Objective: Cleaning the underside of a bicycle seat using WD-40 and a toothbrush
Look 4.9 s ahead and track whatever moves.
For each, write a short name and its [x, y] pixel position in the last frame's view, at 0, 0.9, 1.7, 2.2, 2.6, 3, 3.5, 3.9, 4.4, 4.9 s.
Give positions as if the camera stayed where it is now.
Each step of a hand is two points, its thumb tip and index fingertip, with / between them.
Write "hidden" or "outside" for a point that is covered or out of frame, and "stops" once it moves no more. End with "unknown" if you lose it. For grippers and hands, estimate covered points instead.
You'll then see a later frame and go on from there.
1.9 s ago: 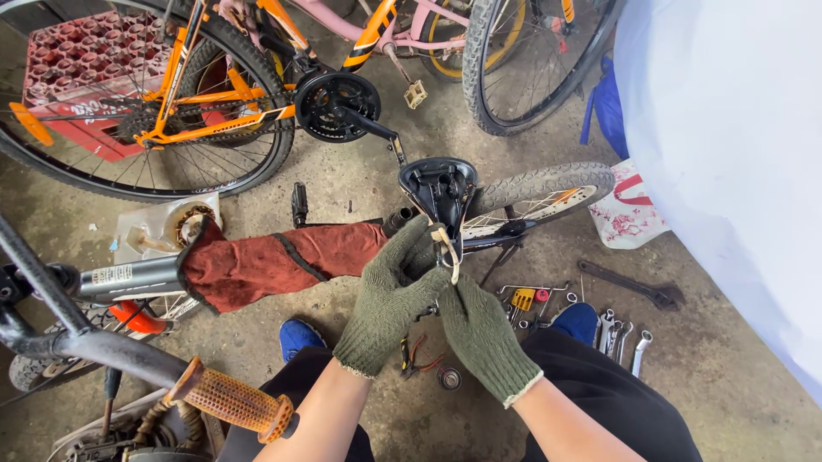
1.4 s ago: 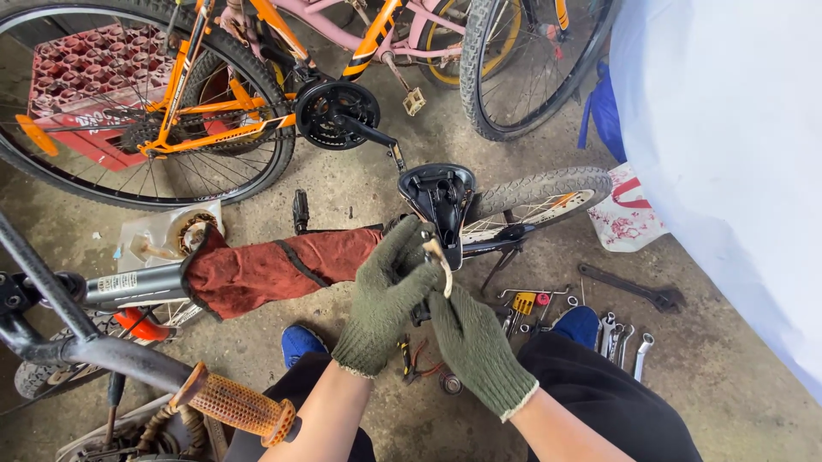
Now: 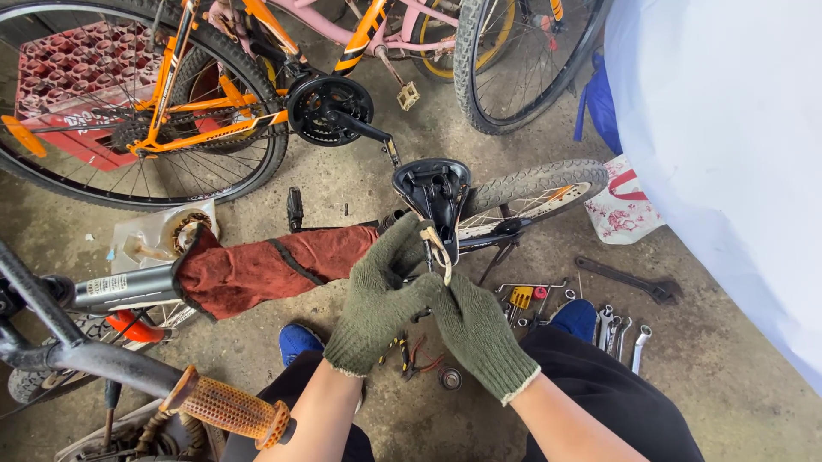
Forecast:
white and green toothbrush: [447, 262] [441, 280] [443, 280] [448, 279] [449, 282] [450, 279] [453, 277] [456, 277] [453, 282] [453, 259]
left hand: [438, 280]/[412, 220] [423, 262]/[402, 213] [428, 265]/[401, 213] [437, 282]/[407, 217] [432, 275]/[397, 212] [439, 274]/[403, 212] [446, 277]/[414, 215] [444, 288]/[413, 220] [436, 275]/[409, 215] [436, 268]/[414, 213]
right hand: [429, 293]/[436, 294] [429, 305]/[424, 290] [430, 306]/[423, 288] [436, 304]/[431, 285] [440, 310]/[432, 290] [440, 303]/[435, 291] [430, 298]/[438, 293] [437, 307]/[440, 290] [432, 305]/[439, 299] [435, 292]/[439, 274]

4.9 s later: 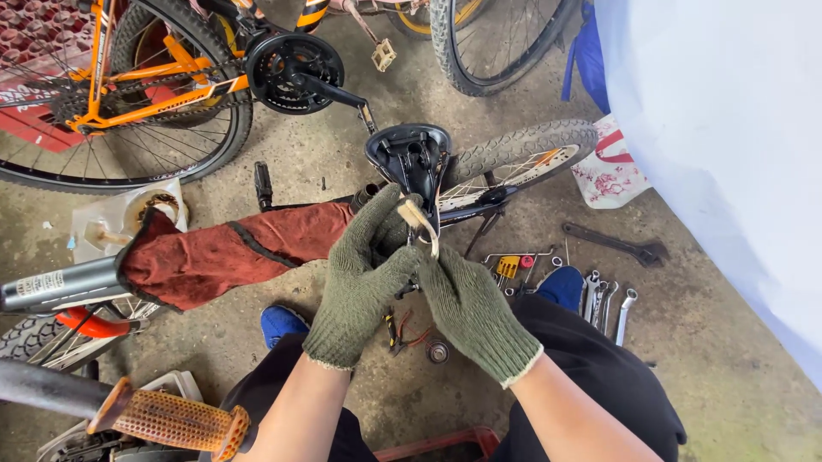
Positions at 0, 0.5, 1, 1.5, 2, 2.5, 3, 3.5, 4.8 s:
white and green toothbrush: [433, 236] [423, 237] [422, 234] [431, 223] [417, 246] [429, 219] [414, 240] [427, 221] [416, 247]
black metal seat clamp with bolt: [411, 236] [395, 227] [395, 229] [401, 233] [402, 233] [408, 228] [401, 223] [400, 226] [405, 220]
left hand: [412, 249]/[386, 189] [408, 234]/[379, 175] [404, 238]/[384, 176] [403, 251]/[392, 179] [404, 241]/[390, 178] [401, 235]/[393, 181] [397, 230]/[393, 186] [409, 228]/[402, 180] [398, 231]/[397, 180]
right hand: [415, 272]/[419, 252] [411, 274]/[415, 243] [417, 277]/[408, 249] [421, 295]/[418, 266] [402, 292]/[402, 266] [409, 269]/[422, 270] [422, 286]/[428, 250] [420, 275]/[424, 241] [413, 259]/[409, 266]

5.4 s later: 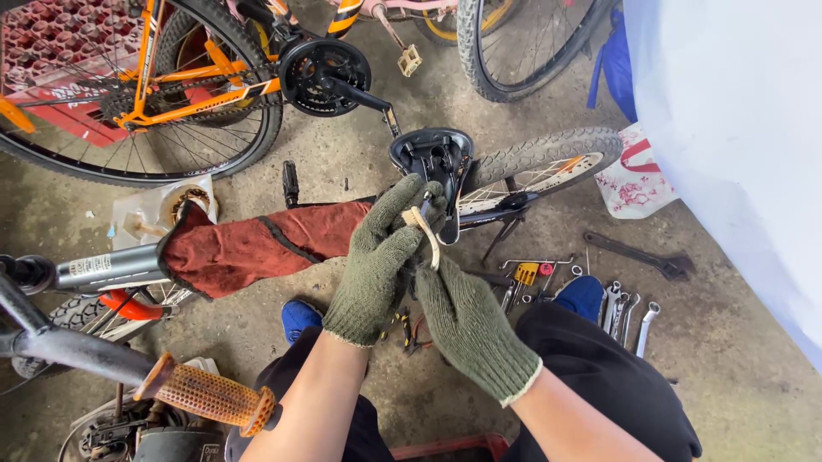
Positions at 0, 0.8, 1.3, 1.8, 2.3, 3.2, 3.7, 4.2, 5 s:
white and green toothbrush: [434, 245] [486, 219] [533, 187] [530, 188] [465, 224] [460, 233] [469, 221] [473, 213] [468, 219]
black metal seat clamp with bolt: [423, 218] [454, 231] [463, 236] [462, 230] [437, 244] [437, 243] [439, 236] stops
left hand: [426, 229]/[422, 179] [462, 233]/[458, 198] [468, 234]/[472, 216] [450, 239]/[462, 217] [434, 221]/[444, 196] [432, 225]/[439, 196] [437, 226]/[446, 203] [432, 229]/[439, 205] [431, 224]/[440, 197]
right hand: [416, 277]/[420, 267] [469, 232]/[479, 202] [482, 216]/[481, 210] [495, 218]/[497, 226] [475, 242]/[478, 217] [471, 253]/[474, 229] [481, 241]/[492, 209] [471, 236]/[488, 210] [477, 243]/[479, 208]

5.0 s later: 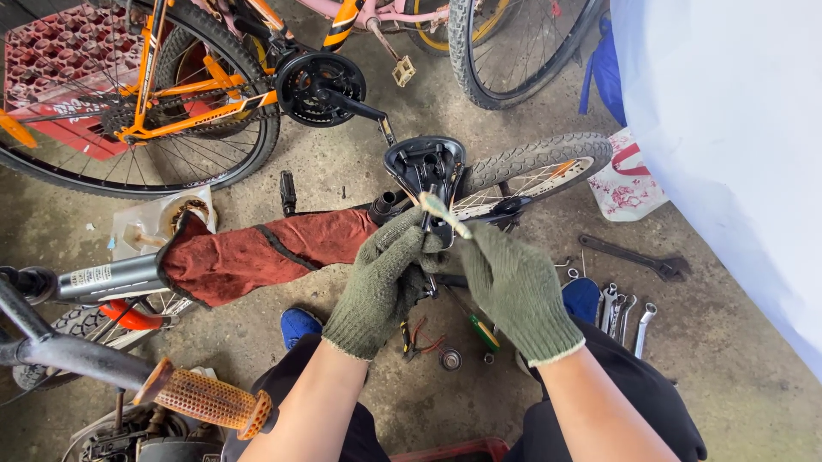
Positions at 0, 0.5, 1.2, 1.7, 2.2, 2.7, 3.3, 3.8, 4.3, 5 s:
white and green toothbrush: [457, 226] [455, 223] [466, 217] [486, 198] [485, 202] [468, 217] [486, 196] [487, 202] [470, 217] [483, 201]
black metal seat clamp with bolt: [425, 240] [420, 236] [425, 230] [435, 225] [424, 226] [430, 229] [433, 226] [427, 228] [427, 226] [439, 227]
left hand: [419, 232]/[429, 205] [412, 228]/[424, 206] [415, 233]/[430, 206] [416, 239]/[430, 217] [414, 234]/[430, 209] [419, 233]/[432, 211] [424, 237]/[431, 215] [420, 232]/[431, 212] [427, 235]/[432, 209] [449, 246]/[447, 217]
right hand: [467, 250]/[468, 215] [470, 245]/[468, 212] [469, 238]/[481, 208] [490, 223]/[493, 198] [487, 223]/[488, 199] [481, 232]/[485, 202] [485, 221]/[491, 195] [483, 224]/[488, 198] [474, 237]/[480, 211] [490, 221]/[496, 198]

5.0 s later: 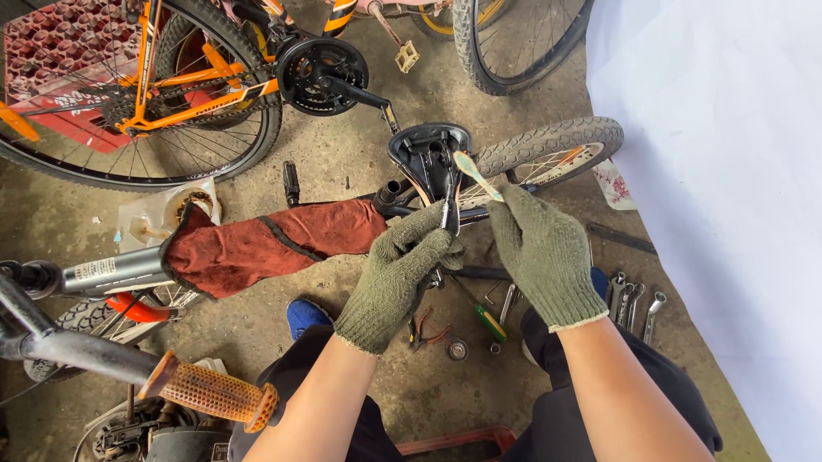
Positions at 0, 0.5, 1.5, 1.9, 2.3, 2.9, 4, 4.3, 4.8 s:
white and green toothbrush: [489, 189] [494, 184] [476, 209] [494, 187] [510, 183] [493, 186] [426, 224] [416, 234] [435, 210]
black metal seat clamp with bolt: [444, 217] [431, 216] [438, 219] [461, 223] [472, 233] [463, 235] [412, 207] [412, 202] [399, 207]
left hand: [455, 235]/[452, 206] [446, 227]/[442, 197] [443, 222]/[440, 200] [462, 243]/[450, 207] [461, 244]/[452, 192] [459, 280]/[447, 181] [387, 212]/[409, 169] [380, 217]/[405, 173] [382, 221]/[405, 173]
right hand: [497, 209]/[503, 185] [501, 212]/[507, 187] [482, 228]/[488, 203] [479, 219]/[484, 221] [476, 221]/[493, 235] [483, 223]/[488, 253] [425, 272]/[424, 256] [426, 273]/[421, 263] [414, 268]/[414, 265]

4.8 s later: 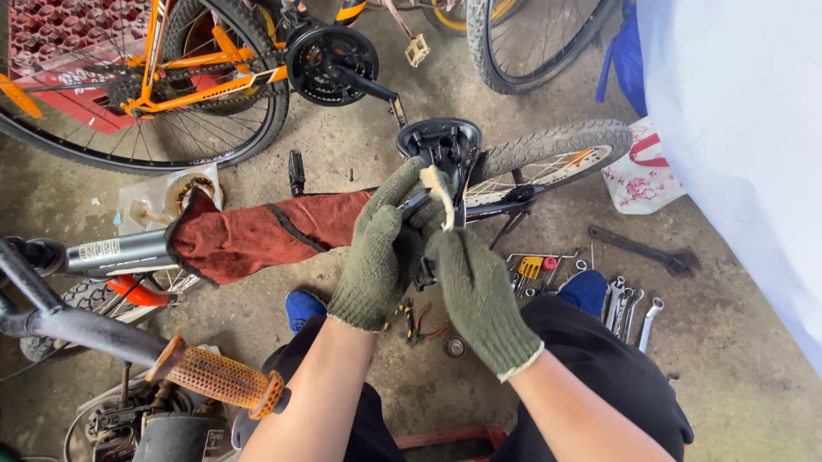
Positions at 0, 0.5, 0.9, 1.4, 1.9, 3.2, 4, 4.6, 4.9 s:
white and green toothbrush: [448, 209] [426, 237] [427, 233] [448, 208] [425, 238] [446, 219] [442, 207] [449, 212] [440, 218]
left hand: [397, 217]/[421, 170] [414, 202]/[427, 171] [386, 213]/[413, 166] [399, 214]/[415, 166] [403, 213]/[420, 168] [401, 223]/[413, 173] [414, 203]/[411, 166] stops
right hand: [425, 266]/[424, 263] [429, 282]/[427, 274] [424, 253]/[419, 277] [427, 259]/[414, 272] [428, 278]/[423, 271] [424, 263]/[433, 258] [428, 256]/[440, 235] [428, 263]/[432, 251] [426, 266]/[428, 256]

